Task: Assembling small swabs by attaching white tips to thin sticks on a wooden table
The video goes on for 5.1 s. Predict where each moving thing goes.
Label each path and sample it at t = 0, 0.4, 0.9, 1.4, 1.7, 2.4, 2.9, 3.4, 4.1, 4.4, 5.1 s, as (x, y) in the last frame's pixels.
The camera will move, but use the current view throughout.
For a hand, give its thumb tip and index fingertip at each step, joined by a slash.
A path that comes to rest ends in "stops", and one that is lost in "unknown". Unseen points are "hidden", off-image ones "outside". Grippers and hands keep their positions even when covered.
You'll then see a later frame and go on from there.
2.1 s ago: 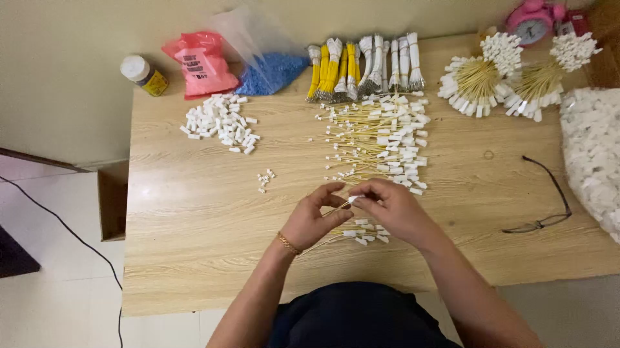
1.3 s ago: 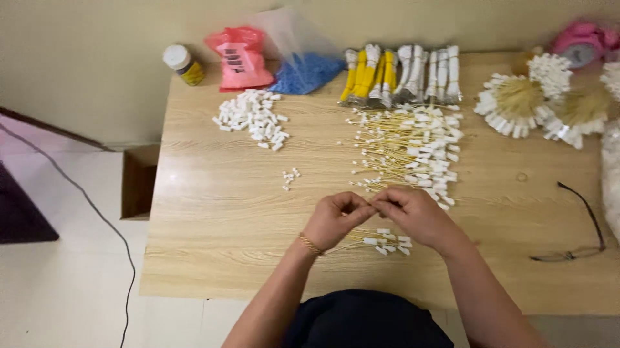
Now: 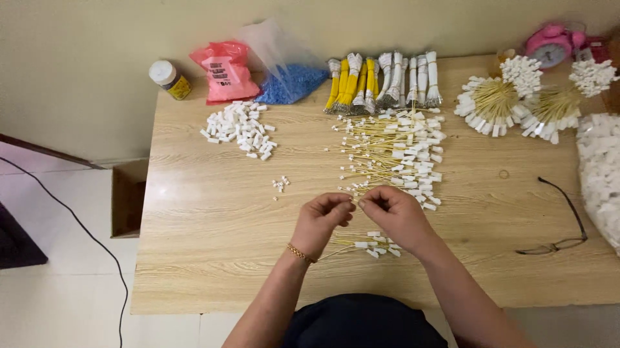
yellow stick with white head: (362, 201) (375, 197) (379, 202) (375, 202) (371, 204) (377, 200) (376, 201) (370, 199) hidden hidden hidden
yellow stick with white head: hidden hidden hidden hidden hidden hidden hidden hidden (360, 233) (361, 234) (365, 201)
left hand: (351, 206)/(350, 200) (358, 211)/(356, 206) (346, 198)/(354, 191) (349, 201)/(354, 194) (352, 202)/(356, 197) (349, 197)/(355, 192) (350, 199)/(355, 193) (351, 199)/(354, 194) (346, 246)/(343, 243) (345, 249)/(342, 244) (363, 204)/(363, 197)
right hand: (363, 206)/(364, 204) (374, 199)/(372, 198) (368, 201)/(370, 199) (368, 199)/(367, 200) (366, 199)/(369, 204) (370, 198)/(373, 199) (373, 196)/(377, 202) (362, 195)/(370, 198) (374, 237)/(375, 232) (369, 233)/(373, 229) (372, 204)/(371, 196)

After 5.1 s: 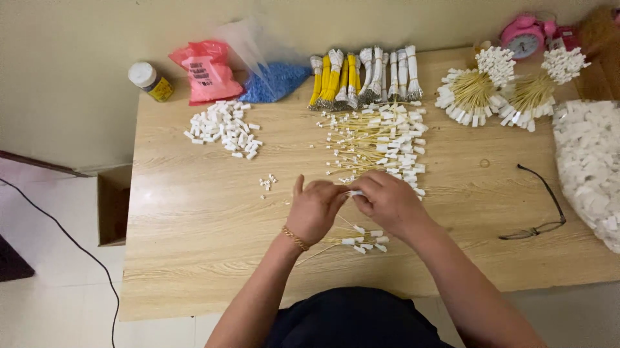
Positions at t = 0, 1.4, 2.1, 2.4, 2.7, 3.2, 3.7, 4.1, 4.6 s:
small white tip: hidden hidden hidden hidden (321, 182) (331, 190) (332, 191) stops
left hand: (346, 197)/(347, 191) (333, 201)/(336, 202) (263, 198)/(258, 195) (279, 191)/(275, 189) (317, 186)/(320, 175) (324, 190)/(337, 182) (326, 191)/(336, 183) (327, 191)/(335, 186) (328, 193)/(334, 189)
right hand: (356, 196)/(353, 189) (340, 198)/(339, 201) (338, 197)/(338, 193) (334, 195)/(334, 189) (340, 191)/(340, 187) (343, 190)/(342, 193) (342, 190)/(344, 194) (345, 189)/(343, 192) (341, 191)/(339, 190)

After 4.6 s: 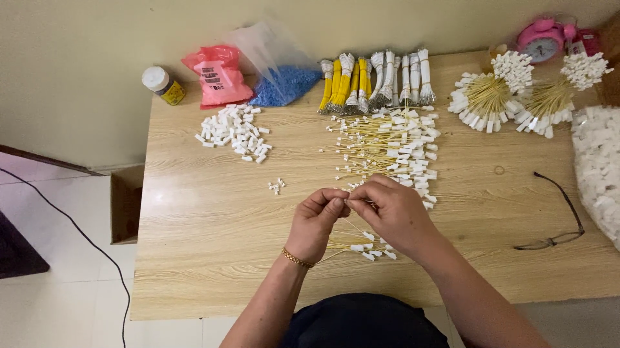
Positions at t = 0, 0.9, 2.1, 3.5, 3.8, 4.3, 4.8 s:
yellow stick with white head: hidden hidden hidden (356, 225) (357, 229) (346, 214) (347, 212)
left hand: (339, 200)/(344, 195) (336, 195)/(343, 190) (340, 196)/(347, 192) (337, 224)/(333, 218) (333, 226)/(329, 222) (323, 217)/(318, 216) (328, 213)/(323, 212)
right hand: (353, 199)/(351, 199) (354, 196)/(357, 201) (358, 190)/(359, 197) (372, 234)/(375, 230) (378, 227)/(378, 222) (371, 226)/(373, 210) (368, 217)/(361, 207)

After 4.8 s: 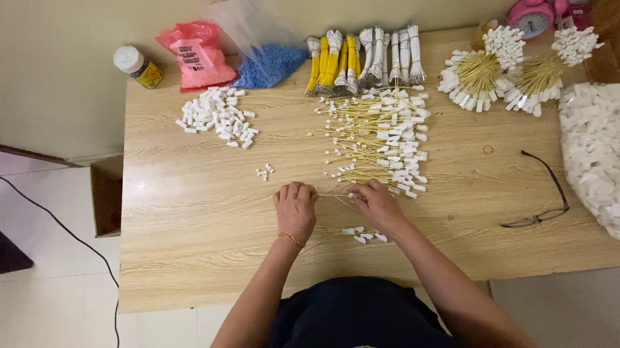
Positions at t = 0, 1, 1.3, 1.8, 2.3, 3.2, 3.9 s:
yellow stick with white head: (335, 195) (462, 175) stops
yellow stick with white head: (349, 206) (361, 212) (365, 192) (362, 191) (342, 199) (341, 199) (364, 182)
left hand: (316, 197)/(312, 197) (349, 207)/(345, 203) (349, 199)/(343, 196) (357, 195)/(358, 190) (338, 200)/(339, 198) (271, 177)/(261, 178) (333, 180)/(336, 171)
right hand: (356, 200)/(349, 190) (455, 199)/(471, 196) (389, 192)/(387, 176) (374, 178)/(371, 184) (355, 192)/(349, 185) (341, 203)/(339, 200) (353, 185)/(354, 181)

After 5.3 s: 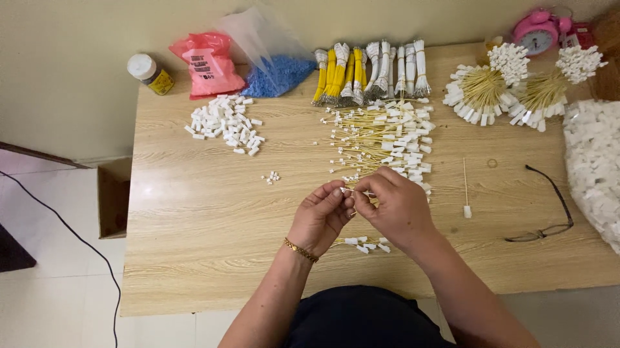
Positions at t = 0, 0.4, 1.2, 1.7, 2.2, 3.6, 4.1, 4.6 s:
left hand: (339, 192)/(343, 184) (339, 192)/(343, 184) (338, 195)/(340, 190) (340, 198)/(342, 193) (334, 190)/(337, 184) (338, 193)/(340, 188) (342, 203)/(334, 181) (352, 232)/(346, 225)
right hand: (358, 190)/(358, 191) (358, 190)/(358, 194) (350, 194)/(354, 198) (346, 198)/(350, 199) (346, 202)/(346, 199) (353, 192)/(359, 197) (351, 185)/(353, 184) (356, 215)/(357, 208)

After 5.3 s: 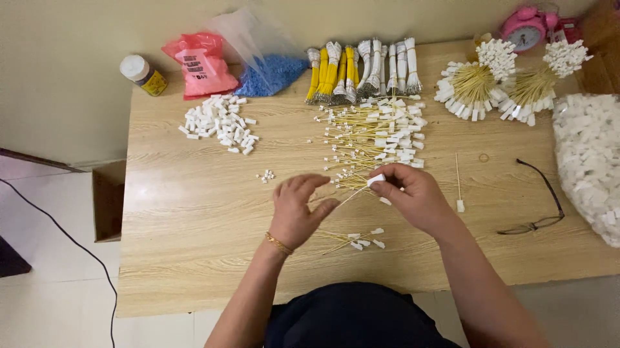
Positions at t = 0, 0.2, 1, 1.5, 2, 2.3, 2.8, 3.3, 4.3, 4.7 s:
yellow stick with white head: (356, 192) (351, 192) (341, 203) (344, 190) (343, 184) (353, 187) (353, 191) (352, 192) (353, 192) (351, 186)
left hand: (338, 203)/(329, 179) (355, 202)/(352, 187) (339, 209)/(339, 209) (270, 183)/(257, 182) (287, 179)/(282, 176) (325, 189)/(324, 178) (328, 190)/(333, 185) stops
right hand: (374, 187)/(371, 176) (359, 189)/(358, 183) (340, 200)/(345, 204) (342, 197)/(343, 193) (339, 189)/(337, 184) (338, 189)/(343, 187) (345, 188)/(345, 191) (347, 187)/(346, 191) (344, 190)/(348, 195) (342, 186)/(343, 186)

